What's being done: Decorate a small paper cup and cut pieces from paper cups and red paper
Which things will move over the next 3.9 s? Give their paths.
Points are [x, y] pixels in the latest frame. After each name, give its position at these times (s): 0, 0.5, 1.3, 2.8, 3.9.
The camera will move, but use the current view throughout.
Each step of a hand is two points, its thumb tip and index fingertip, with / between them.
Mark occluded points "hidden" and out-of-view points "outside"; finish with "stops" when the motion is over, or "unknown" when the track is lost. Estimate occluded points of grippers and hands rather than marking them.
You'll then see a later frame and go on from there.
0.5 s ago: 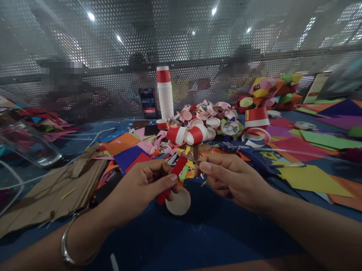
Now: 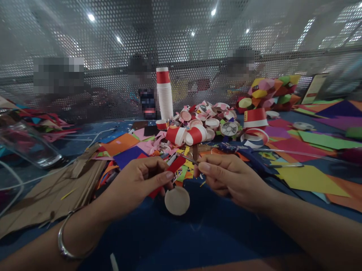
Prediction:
red paper strip: [169, 172] [168, 165] [166, 154] [183, 186] [162, 163]
small metal scissors: [195, 161] [194, 163] [195, 155] [186, 168] [186, 168]
left hand: [176, 175]/[172, 183] [164, 160]/[161, 163] [167, 158]/[162, 156] [189, 184]/[183, 183] [168, 162]/[152, 147]
right hand: [198, 164]/[200, 177] [196, 164]/[198, 178] [196, 157]/[199, 166] [187, 170]/[193, 180] [187, 170]/[195, 181]

